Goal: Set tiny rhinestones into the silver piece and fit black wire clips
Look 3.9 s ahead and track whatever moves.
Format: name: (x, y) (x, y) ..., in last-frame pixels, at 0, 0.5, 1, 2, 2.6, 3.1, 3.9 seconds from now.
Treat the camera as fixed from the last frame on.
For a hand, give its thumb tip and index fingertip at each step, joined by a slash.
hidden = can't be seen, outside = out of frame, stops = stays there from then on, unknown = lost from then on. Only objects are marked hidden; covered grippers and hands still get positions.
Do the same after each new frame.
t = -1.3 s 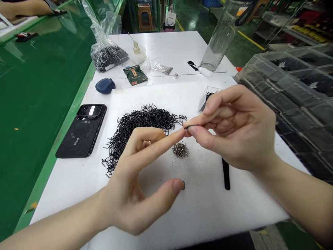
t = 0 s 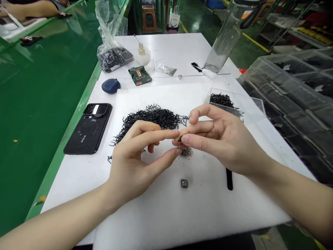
black tweezers: (229, 176) (229, 176) (229, 176) (226, 158) (243, 78) (222, 112) (220, 119)
small silver metal block: (184, 183) (184, 183) (184, 183) (185, 178) (184, 175) (184, 177) (186, 176)
left hand: (177, 152)/(185, 134) (177, 149)/(178, 141) (176, 147)/(177, 140) (187, 180)/(188, 178) (188, 179)/(187, 173) (183, 179)/(185, 180) (183, 176)/(183, 178)
right hand: (178, 147)/(192, 126) (172, 153)/(183, 139) (175, 152)/(188, 137) (222, 154)/(227, 142) (235, 110)/(212, 110) (198, 131)/(195, 131) (198, 143)/(193, 138)

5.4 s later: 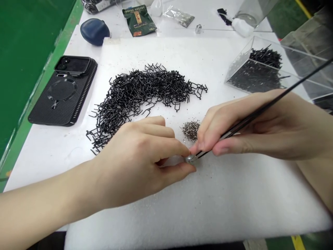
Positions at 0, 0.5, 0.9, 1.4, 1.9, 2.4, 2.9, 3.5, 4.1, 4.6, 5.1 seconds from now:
black tweezers: (260, 111) (260, 110) (260, 111) (257, 118) (256, 120) (257, 128) (262, 119) (263, 110) (264, 114) (262, 113) (313, 60)
left hand: (191, 162)/(184, 161) (193, 163)/(183, 162) (190, 163)/(182, 162) (190, 163)/(185, 161) (190, 165)/(185, 162) (191, 163)/(187, 163) (202, 164)/(199, 156) (192, 164)/(190, 169) (189, 162)/(187, 162) (189, 163)/(187, 162) (187, 160)/(181, 160)
right hand: (208, 156)/(204, 156) (210, 157)/(205, 157) (208, 157)/(203, 157) (209, 158)/(207, 156) (206, 159)/(204, 154) (211, 161)/(205, 159) (210, 160)/(205, 154) (204, 153)/(203, 151) (208, 155)/(210, 156) (207, 154)/(209, 156) (231, 101)/(231, 102)

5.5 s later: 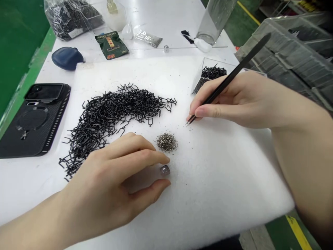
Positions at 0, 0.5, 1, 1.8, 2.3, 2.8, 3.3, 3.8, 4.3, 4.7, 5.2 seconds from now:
black tweezers: (229, 78) (229, 80) (230, 82) (212, 121) (211, 124) (212, 123) (211, 123) (234, 84) (226, 88) (228, 88) (213, 125)
left hand: (156, 172)/(168, 167) (156, 168)/(166, 168) (160, 171)/(165, 171) (165, 173)/(164, 172) (166, 174)/(164, 173) (166, 174)/(164, 172) (167, 174)/(165, 171) (165, 173)/(161, 169) (160, 171)/(173, 169) (163, 173)/(169, 172) (167, 175)/(161, 179)
right hand: (192, 115)/(191, 117) (190, 117)/(188, 117) (189, 117)/(189, 118) (173, 168)/(172, 167) (174, 168)/(172, 169) (174, 168)/(174, 168) (174, 168)/(174, 169) (190, 121)/(190, 122) (182, 127)/(181, 127) (183, 128)/(184, 126) (174, 172)/(175, 171)

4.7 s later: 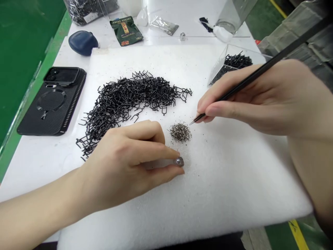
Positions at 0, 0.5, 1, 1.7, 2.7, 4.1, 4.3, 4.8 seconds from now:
black tweezers: (260, 71) (233, 114) (229, 119) (230, 125) (264, 122) (245, 180) stops
small silver metal block: (180, 162) (179, 161) (180, 161) (179, 162) (171, 146) (167, 121) (164, 114) (163, 111)
black wire clip: hidden hidden hidden hidden hidden (187, 101) (180, 106) (183, 106)
left hand: (174, 161)/(181, 161) (178, 164)/(171, 167) (177, 163)/(168, 169) (177, 163)/(169, 169) (166, 153)/(174, 149) (181, 133)/(172, 118) (174, 128)/(171, 106) (173, 125)/(164, 102)
right hand: (200, 117)/(200, 116) (188, 159)/(189, 158) (189, 159)/(190, 159) (191, 163)/(191, 161) (240, 123)/(240, 100) (190, 105)/(185, 104) (188, 107)/(185, 105) unknown

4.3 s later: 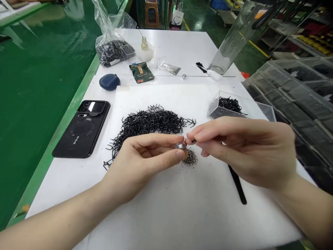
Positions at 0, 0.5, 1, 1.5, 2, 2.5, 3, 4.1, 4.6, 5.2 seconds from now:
small silver metal block: (181, 146) (181, 145) (181, 146) (181, 148) (181, 151) (182, 152) (182, 150) hidden hidden (199, 197)
black wire clip: (193, 142) (195, 144) (192, 146) (192, 148) (195, 152) (195, 153) (196, 150) (203, 135) (201, 136) (203, 138)
left hand: (188, 157)/(186, 141) (187, 154)/(181, 139) (188, 154)/(183, 139) (187, 157)/(183, 143) (188, 163)/(183, 146) (186, 162)/(182, 148) (186, 160)/(185, 147) (204, 214)/(203, 203) (190, 188)/(215, 146) (166, 162)/(215, 145)
right hand: (198, 141)/(197, 143) (193, 149)/(208, 136) (194, 148)/(212, 136) (191, 150)/(206, 143) (191, 155)/(206, 151) (190, 157)/(206, 153) (191, 153)/(210, 147) (199, 138)/(222, 123) (196, 141)/(219, 125) (199, 143)/(225, 135)

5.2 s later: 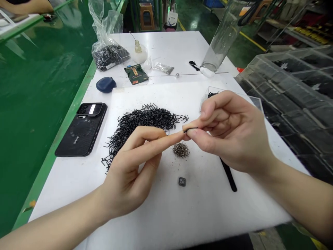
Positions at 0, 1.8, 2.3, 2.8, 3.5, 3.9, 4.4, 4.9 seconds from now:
black tweezers: (227, 170) (283, 144) (232, 121) (227, 121) (225, 120) (219, 135) (216, 139) (216, 139)
small silver metal block: (182, 181) (180, 180) (182, 179) (183, 178) (182, 175) stops
left hand: (156, 155)/(193, 134) (187, 188)/(180, 180) (180, 176)/(180, 180) (182, 176)/(181, 179) (181, 175)/(180, 179) (182, 172)/(175, 177) stops
right hand: (185, 135)/(204, 125) (218, 129)/(215, 127) (196, 135)/(186, 141) (191, 147)/(190, 145) (192, 147)/(190, 145) (189, 169)/(188, 169) (188, 171)/(187, 168) (192, 170)/(189, 169)

